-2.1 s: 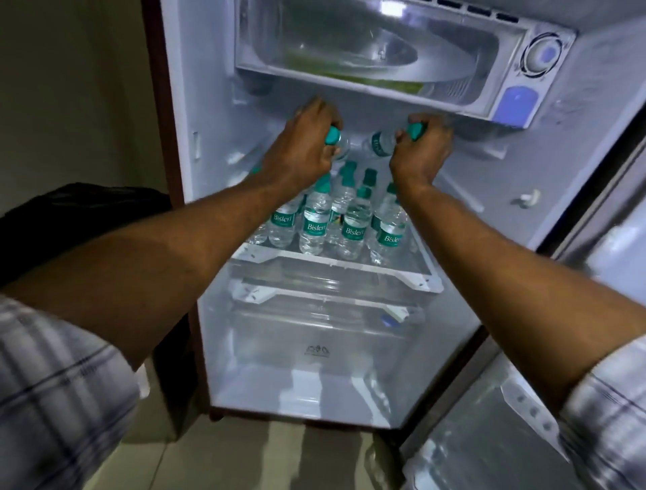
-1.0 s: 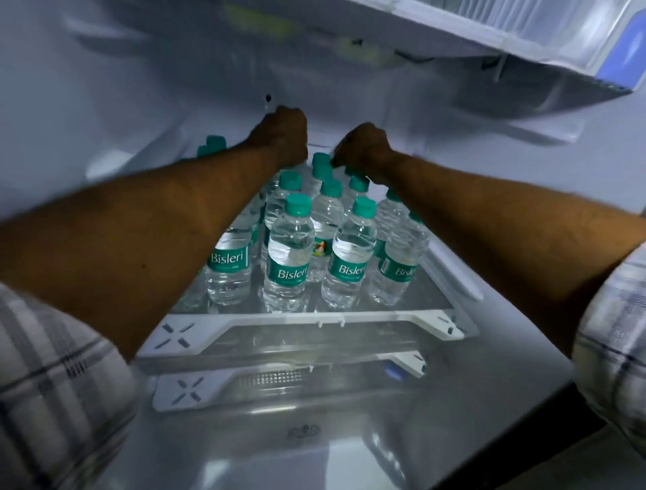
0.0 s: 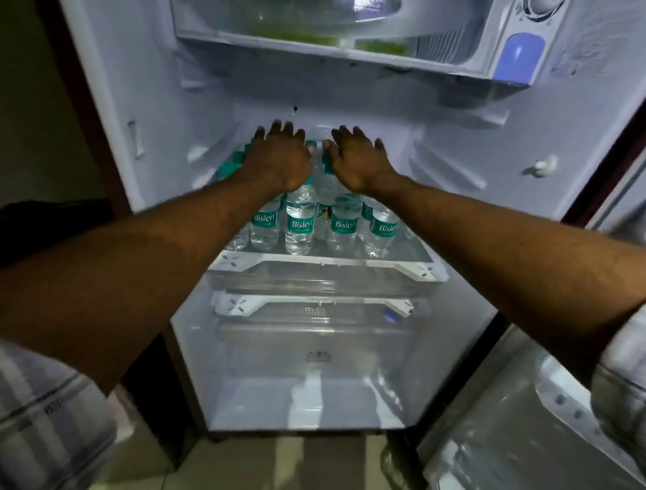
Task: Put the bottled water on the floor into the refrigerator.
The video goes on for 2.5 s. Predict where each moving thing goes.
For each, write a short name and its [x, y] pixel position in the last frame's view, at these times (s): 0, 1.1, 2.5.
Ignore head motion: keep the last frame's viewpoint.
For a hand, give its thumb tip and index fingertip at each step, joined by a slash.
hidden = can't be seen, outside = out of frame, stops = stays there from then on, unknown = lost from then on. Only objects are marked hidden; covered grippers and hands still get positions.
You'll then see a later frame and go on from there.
left hand: [305, 150]/[296, 130] outside outside
right hand: [328, 143]/[335, 138] outside outside

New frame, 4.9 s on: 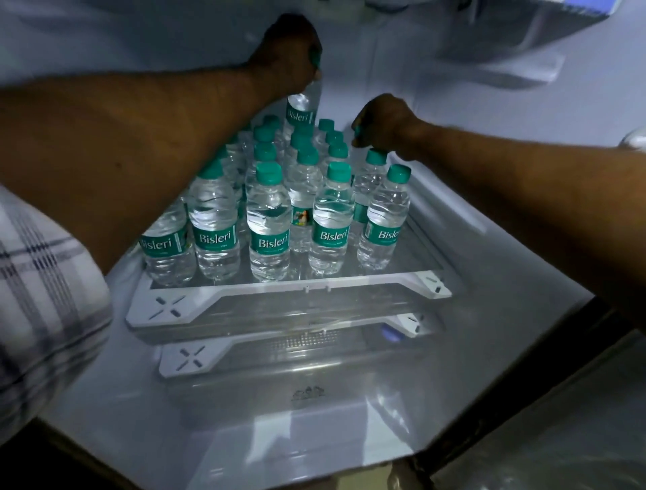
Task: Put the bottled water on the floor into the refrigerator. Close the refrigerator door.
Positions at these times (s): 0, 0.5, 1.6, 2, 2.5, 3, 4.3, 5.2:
small water bottle with teal cap: [294, 123] [288, 143] hidden hidden hidden hidden hidden hidden

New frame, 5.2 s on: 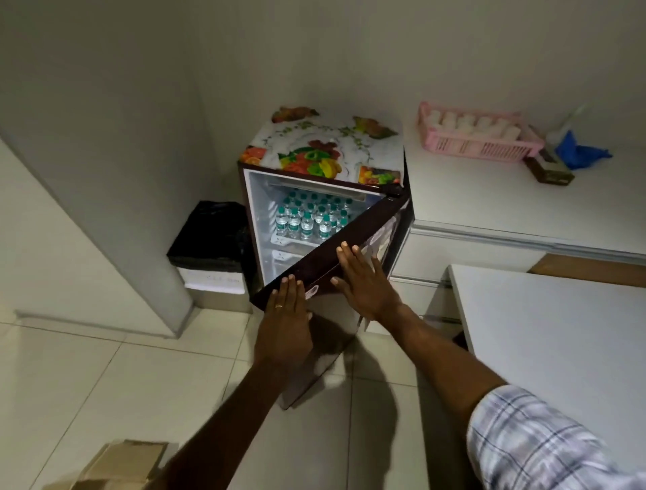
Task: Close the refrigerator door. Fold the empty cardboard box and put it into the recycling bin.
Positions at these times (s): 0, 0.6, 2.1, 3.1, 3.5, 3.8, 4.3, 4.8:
maroon refrigerator door: [328, 288] [305, 244] [376, 255] stops
cardboard box: [119, 467] [119, 467] [119, 467] [119, 467] [119, 467] [119, 467] outside outside
left hand: [302, 314]/[293, 284] [248, 224]/[243, 201] [217, 277]/[195, 266] outside outside outside outside outside
right hand: [333, 275]/[340, 250] [289, 227]/[294, 200] [243, 259]/[247, 233] outside outside outside outside outside

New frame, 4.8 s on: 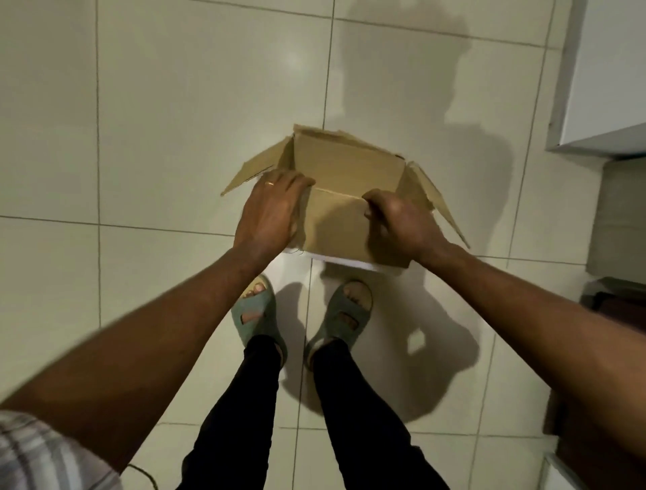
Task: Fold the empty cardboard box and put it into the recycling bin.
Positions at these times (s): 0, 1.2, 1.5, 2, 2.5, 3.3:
cardboard box: [343, 200] outside outside hidden outside outside

